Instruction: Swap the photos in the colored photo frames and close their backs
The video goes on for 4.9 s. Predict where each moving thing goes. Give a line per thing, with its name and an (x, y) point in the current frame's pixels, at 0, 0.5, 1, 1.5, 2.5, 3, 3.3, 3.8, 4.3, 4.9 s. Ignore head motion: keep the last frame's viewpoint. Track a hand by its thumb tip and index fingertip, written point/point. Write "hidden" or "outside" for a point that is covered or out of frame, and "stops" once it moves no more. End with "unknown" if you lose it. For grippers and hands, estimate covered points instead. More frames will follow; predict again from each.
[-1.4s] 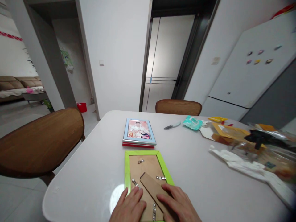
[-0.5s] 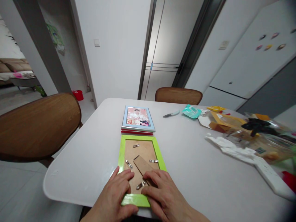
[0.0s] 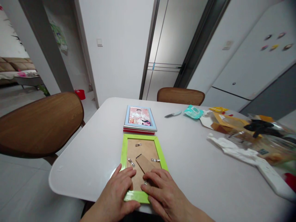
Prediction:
green photo frame: (144, 165) (145, 167) (145, 167) (145, 169) (143, 169) (143, 169) (143, 168) (144, 168) (171, 162) (201, 157)
left hand: (139, 206)/(134, 195) (138, 206)/(133, 195) (138, 204)/(134, 195) (136, 208)/(133, 197) (135, 211)/(133, 197) (134, 210)/(133, 198) (133, 209)/(132, 198) (139, 199)/(138, 194) (176, 190)/(154, 155) (188, 178)/(183, 160)
right hand: (150, 197)/(140, 192) (158, 159)/(154, 160) (158, 160)/(156, 162) (150, 160)/(147, 160) (139, 140)/(139, 143) (140, 142)/(138, 144) (140, 140)/(139, 142) (168, 149)/(165, 147) (176, 161)/(164, 153) (211, 153)/(205, 149)

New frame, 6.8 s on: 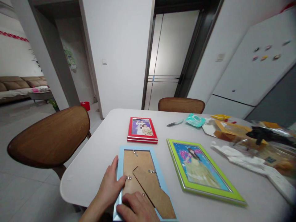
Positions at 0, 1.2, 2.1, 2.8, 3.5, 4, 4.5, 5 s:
light blue photo frame: (142, 182) (140, 183) (141, 180) (143, 170) (145, 176) (156, 173) (154, 175) (151, 179)
brown backing board with stand: (142, 180) (137, 179) (139, 177) (140, 168) (103, 174) (96, 173) stops
pink portrait photo with cream paper insert: (142, 126) (142, 126) (142, 126) (142, 126) (142, 126) (155, 175) (130, 173) (126, 178)
left hand: (123, 175)/(117, 156) (121, 180)/(120, 161) (124, 179)/(123, 160) (126, 180)/(125, 163) (95, 165)/(97, 168) (134, 180)/(131, 161) (129, 164)/(125, 143) (109, 178)/(108, 161)

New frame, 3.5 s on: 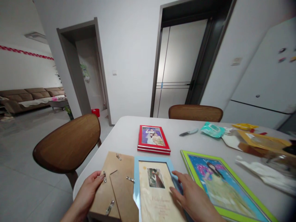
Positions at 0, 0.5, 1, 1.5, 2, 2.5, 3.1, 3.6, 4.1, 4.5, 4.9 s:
light blue photo frame: (159, 191) (172, 190) (169, 192) (166, 196) (167, 193) (167, 193) (164, 192) (165, 194) (165, 194) (165, 194) (162, 193)
brown backing board with stand: (117, 185) (113, 184) (113, 184) (113, 184) (113, 184) (113, 184) (113, 184) (113, 184) (115, 187) (152, 191) (164, 191)
pink portrait photo with cream paper insert: (158, 190) (170, 191) (143, 187) (138, 192) (138, 186) (166, 190) (165, 191) (164, 194) (166, 195) (166, 195) hidden
left hand: (107, 174)/(108, 177) (147, 195)/(143, 173) (142, 176)/(137, 153) (121, 189)/(119, 170) (141, 221)/(145, 186) (147, 194)/(139, 177) outside/(153, 202) outside/(151, 203) (98, 217)/(104, 194) outside/(148, 201) outside/(160, 214)
right hand: (174, 185)/(172, 172) (184, 176)/(183, 160) (182, 178)/(181, 162) (180, 185)/(176, 173) (148, 180)/(149, 161) (178, 179)/(172, 167) (173, 176)/(168, 162) (170, 181)/(168, 169) outside/(112, 198) outside/(163, 205) outside/(172, 206)

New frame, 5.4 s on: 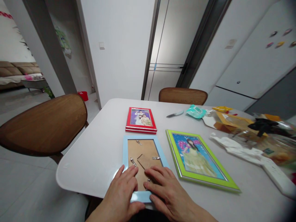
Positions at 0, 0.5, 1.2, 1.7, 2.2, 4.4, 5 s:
light blue photo frame: (144, 165) (144, 165) (145, 165) (144, 165) (145, 165) (164, 152) (198, 155)
pink portrait photo with cream paper insert: hidden hidden hidden hidden hidden (165, 150) (198, 153)
left hand: (141, 209)/(138, 194) (137, 207)/(136, 193) (134, 206)/(135, 191) (135, 206)/(136, 192) (135, 205)/(135, 192) (168, 176)/(151, 154) (176, 171)/(174, 158)
right hand: (153, 196)/(143, 187) (153, 204)/(142, 188) (155, 156)/(154, 161) (158, 157)/(155, 159) (157, 158)/(156, 161) (177, 155)/(175, 146) (213, 150)/(209, 142)

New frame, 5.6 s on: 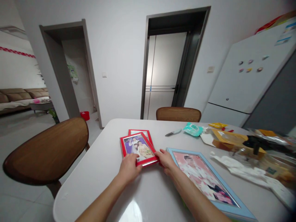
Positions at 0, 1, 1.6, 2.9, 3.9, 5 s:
red photo frame: (138, 150) (136, 200) (139, 198) (139, 198) (138, 198) (148, 200)
brown backing board with stand: hidden (135, 196) (138, 195) (137, 195) (137, 195) (95, 195)
purple wedding photo with cream paper insert: (138, 149) hidden hidden hidden hidden (148, 197)
left hand: (141, 165)/(141, 157) (118, 195)/(112, 173) (121, 196)/(119, 175) (119, 197)/(119, 176) (120, 196)/(120, 177) (95, 187)/(93, 174)
right hand: (155, 153)/(150, 151) outside (154, 184)/(150, 184) (143, 209)/(133, 197) (142, 205)/(136, 192) (162, 185)/(160, 167)

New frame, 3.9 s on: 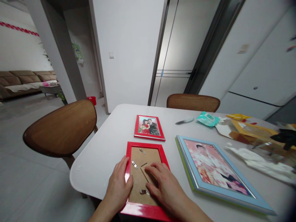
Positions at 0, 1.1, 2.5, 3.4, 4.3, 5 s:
red photo frame: (148, 178) (157, 180) (153, 180) stops
brown backing board with stand: (148, 175) (106, 170) (99, 169) stops
purple wedding photo with cream paper insert: hidden (157, 177) (128, 174) (153, 170) (154, 176) (153, 177)
left hand: (129, 174)/(129, 158) (105, 164)/(102, 153) (117, 187)/(121, 167) (140, 175)/(132, 158) (141, 203)/(144, 180) (146, 206)/(147, 184)
right hand: (150, 184)/(145, 172) (172, 169)/(170, 152) (152, 170)/(150, 155) (167, 166)/(161, 153) (166, 167)/(154, 154) (166, 166)/(164, 165)

